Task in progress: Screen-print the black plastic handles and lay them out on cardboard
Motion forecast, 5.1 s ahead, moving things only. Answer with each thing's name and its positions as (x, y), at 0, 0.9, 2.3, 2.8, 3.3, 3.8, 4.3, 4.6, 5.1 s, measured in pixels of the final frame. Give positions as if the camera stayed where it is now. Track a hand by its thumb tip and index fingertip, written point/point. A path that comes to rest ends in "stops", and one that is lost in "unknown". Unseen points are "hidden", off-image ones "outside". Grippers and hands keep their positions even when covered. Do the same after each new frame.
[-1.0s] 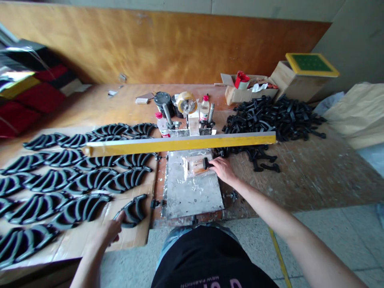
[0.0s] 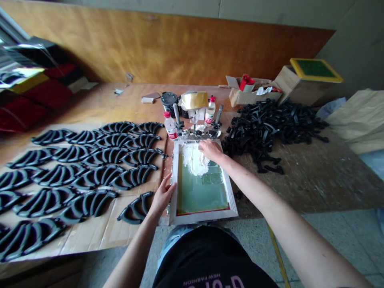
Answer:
hinged screen-printing frame with green mesh: (202, 180) (203, 183) (211, 137) (211, 137) (211, 137) (204, 180) (201, 179) (202, 180) (205, 175)
small ink-stained squeegee: (202, 148) (201, 138) (203, 128) (203, 128) (203, 128) (203, 128) (199, 165) (200, 164) (201, 127)
curved black plastic handle: hidden hidden (150, 207) (121, 216) stops
curved black plastic handle: hidden hidden hidden (243, 160) (198, 165) hidden hidden hidden hidden
left hand: (176, 183)/(172, 175) (165, 175)/(169, 171) (150, 202)/(158, 204) (130, 213)/(132, 223) (147, 155)/(153, 158) (165, 174)/(170, 171) (175, 184)/(173, 179) (175, 184)/(173, 178) (159, 166)/(168, 165)
right hand: (201, 151)/(200, 149) (203, 140)/(199, 128) (234, 171)/(228, 171) (241, 160)/(242, 159) (200, 169)/(196, 167) (224, 144)/(224, 139) (204, 164)/(202, 165) (205, 165)/(200, 167) (217, 131)/(215, 124)

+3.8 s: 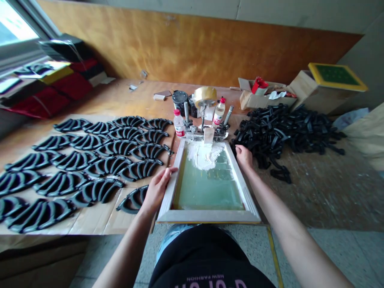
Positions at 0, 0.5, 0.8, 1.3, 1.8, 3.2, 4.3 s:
hinged screen-printing frame with green mesh: (208, 180) (205, 179) (205, 180) (210, 175) (224, 138) stops
small ink-stained squeegee: (208, 135) (205, 164) (205, 164) (209, 127) stops
cardboard sheet with rows of black handles: (90, 170) (90, 170) (90, 170) (90, 170) (90, 170) (65, 172) (74, 167)
left hand: (170, 169)/(176, 168) (179, 181)/(177, 176) (179, 181)/(177, 175) (165, 161)/(174, 161) (184, 169)/(189, 169) (114, 219)/(124, 224) (114, 220)/(123, 226)
right hand: (231, 146)/(231, 141) (209, 164)/(207, 164) (209, 165)/(205, 167) (224, 132)/(223, 125) (207, 170)/(206, 169) (150, 174)/(152, 174) (153, 160)/(160, 159)

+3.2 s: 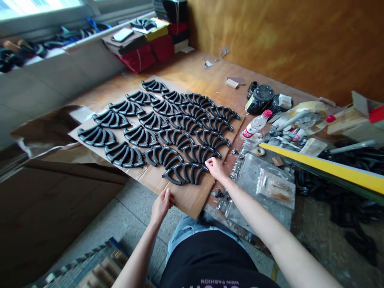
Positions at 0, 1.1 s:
cardboard sheet with rows of black handles: (162, 136) (172, 136)
right hand: (208, 163)/(208, 164) (217, 152)/(219, 152)

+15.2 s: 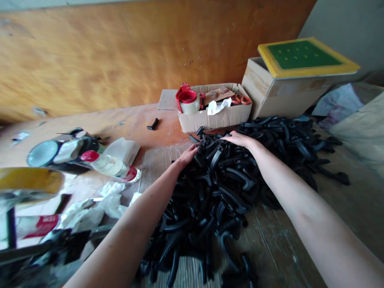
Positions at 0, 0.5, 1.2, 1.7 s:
heap of black plastic handles: (219, 188) (216, 237) (214, 226) (214, 230)
left hand: (201, 148)/(202, 146) (204, 207)/(199, 197) (153, 215)/(157, 206) (147, 214)/(147, 204)
right hand: (220, 140)/(223, 145) (220, 194)/(213, 182) (189, 143)/(192, 137) (189, 163)/(194, 157)

